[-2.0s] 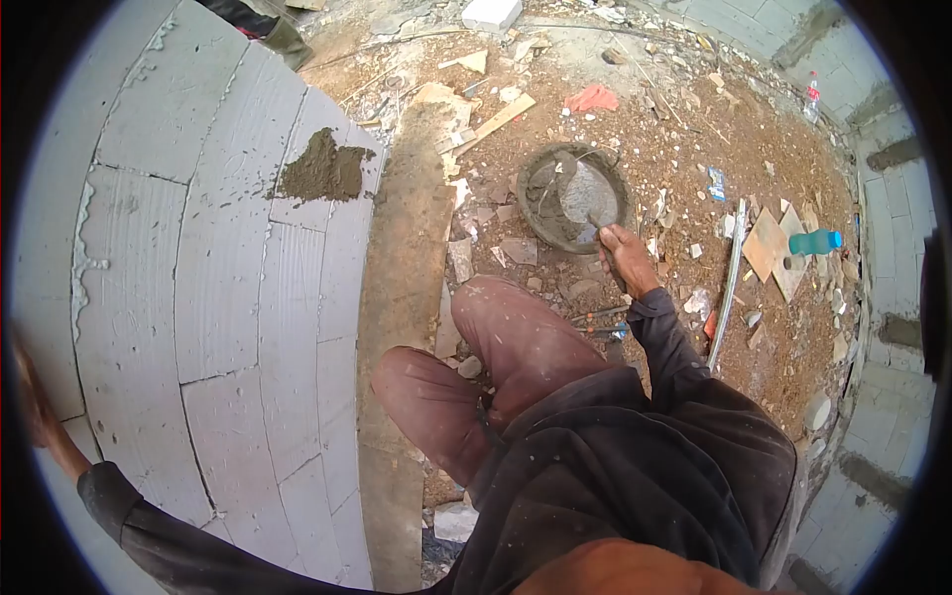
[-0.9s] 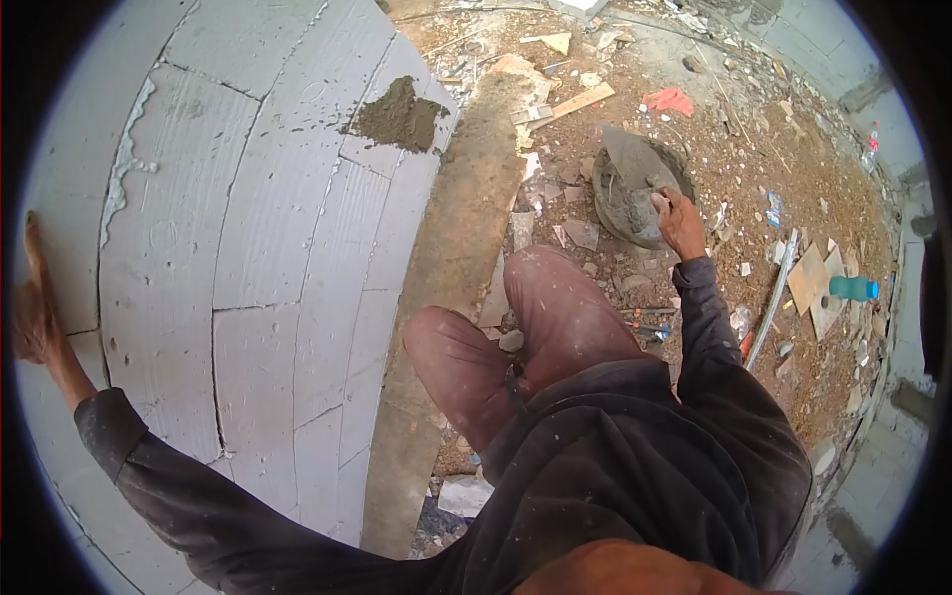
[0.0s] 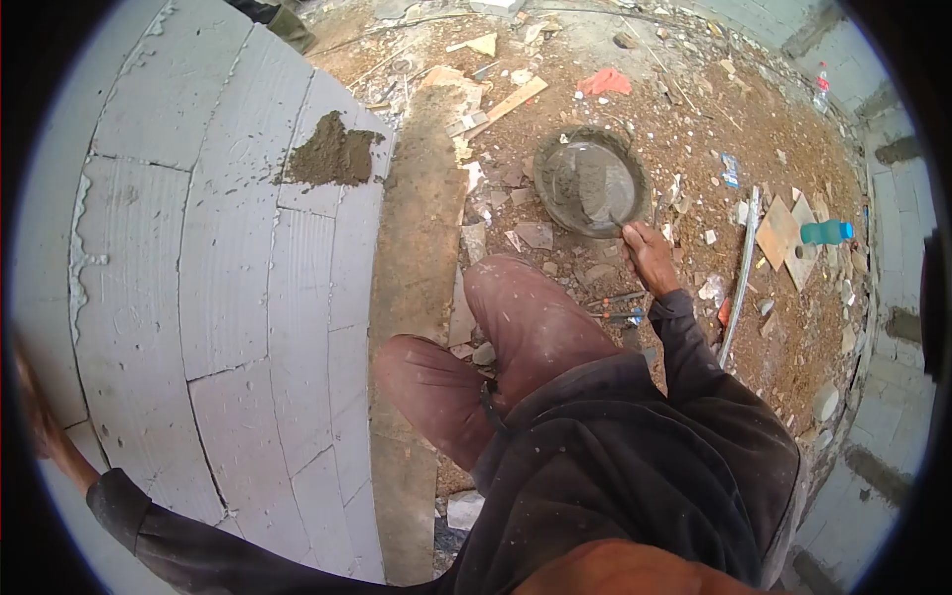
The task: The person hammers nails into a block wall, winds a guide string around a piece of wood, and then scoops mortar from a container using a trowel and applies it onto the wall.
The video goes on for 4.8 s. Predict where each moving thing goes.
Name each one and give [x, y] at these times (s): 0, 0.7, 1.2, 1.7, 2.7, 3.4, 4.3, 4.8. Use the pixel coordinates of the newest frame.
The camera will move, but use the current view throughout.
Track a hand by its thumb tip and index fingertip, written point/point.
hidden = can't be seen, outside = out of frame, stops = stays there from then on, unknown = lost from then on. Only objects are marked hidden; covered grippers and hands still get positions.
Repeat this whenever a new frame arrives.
pointed steel trowel: [601, 199] [320, 222] [588, 198] [612, 189] [627, 183] [618, 175] [576, 195] [596, 208]
right hand: [623, 231]/[618, 240] [377, 285]/[376, 258] [604, 205]/[611, 204] [615, 226]/[609, 220] [635, 208]/[642, 207] [628, 215]/[620, 216] [607, 228]/[609, 221] [622, 231]/[625, 243]

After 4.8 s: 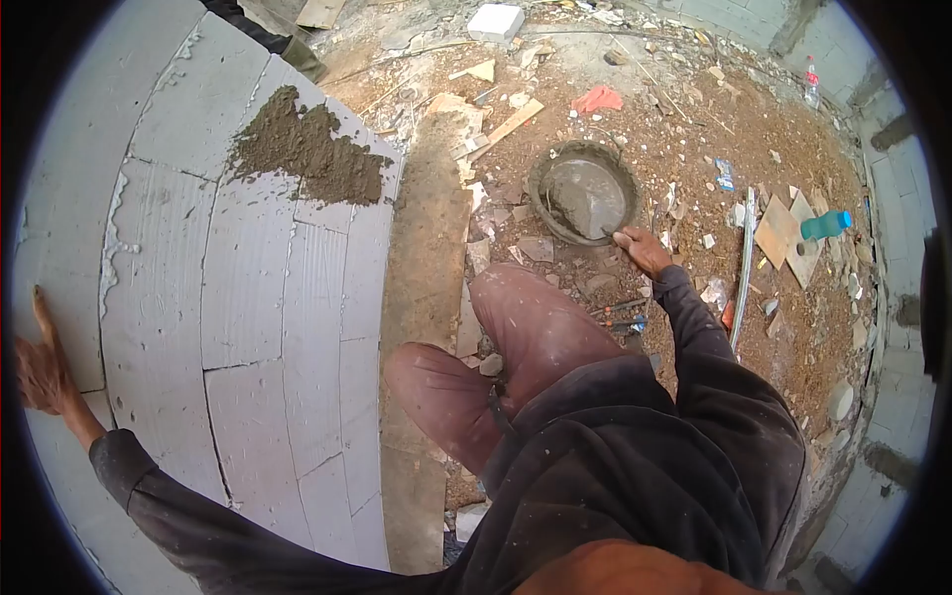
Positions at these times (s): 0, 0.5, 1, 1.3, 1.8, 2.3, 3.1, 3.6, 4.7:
pointed steel trowel: [588, 216] [515, 123] [361, 216] [615, 190] [600, 219] [533, 65] [611, 196] [594, 217] [565, 219]
right hand: [614, 235]/[618, 247] [467, 180]/[486, 165] [431, 272]/[426, 249] [625, 210]/[631, 209] [622, 236]/[623, 248] [468, 127]/[491, 114] [628, 225]/[632, 218] [620, 236]/[621, 250] [603, 243]/[602, 230]

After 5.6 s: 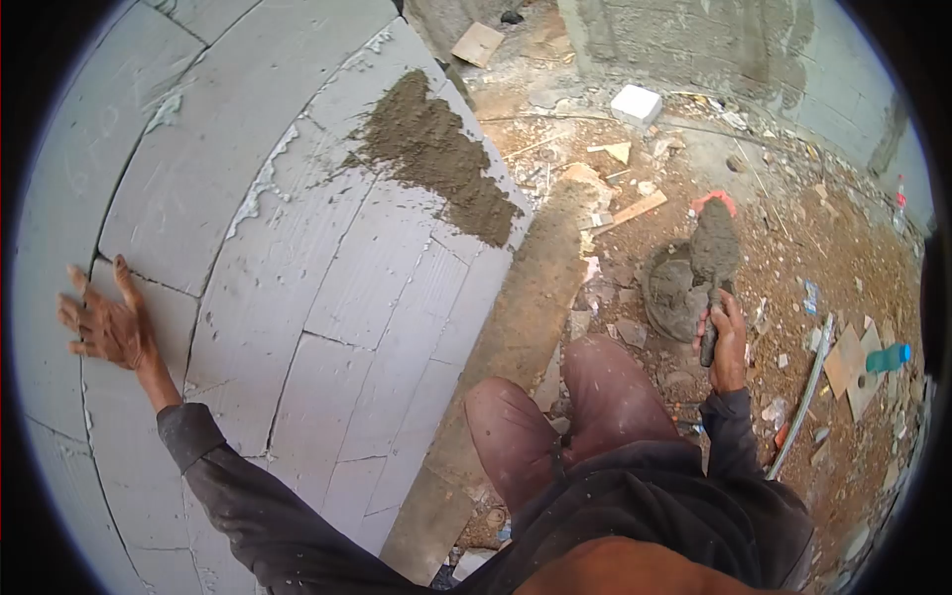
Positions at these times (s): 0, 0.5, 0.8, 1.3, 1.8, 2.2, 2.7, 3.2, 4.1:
pointed steel trowel: [716, 259] [387, 92] [441, 260] [693, 298] [690, 299] [621, 90] [540, 304] [679, 280] [715, 270]
right hand: [712, 307]/[707, 292] [386, 168]/[396, 141] [491, 341]/[487, 307] [701, 317]/[706, 313] [710, 325]/[702, 330] [555, 154]/[584, 139] [588, 354]/[585, 329] [686, 292]/[688, 291] [725, 278]/[730, 274]

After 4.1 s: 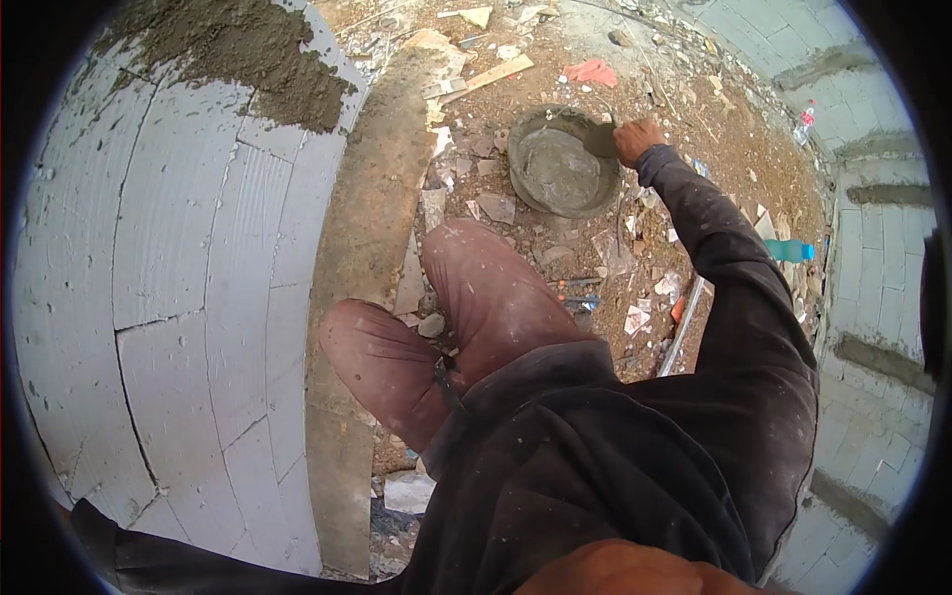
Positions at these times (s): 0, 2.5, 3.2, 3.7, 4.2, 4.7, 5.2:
pointed steel trowel: [602, 140] [563, 160] [617, 130] hidden [573, 169] [563, 186] hidden
right hand: [616, 150]/[621, 145] [559, 182]/[568, 177] [630, 181]/[616, 170] unknown

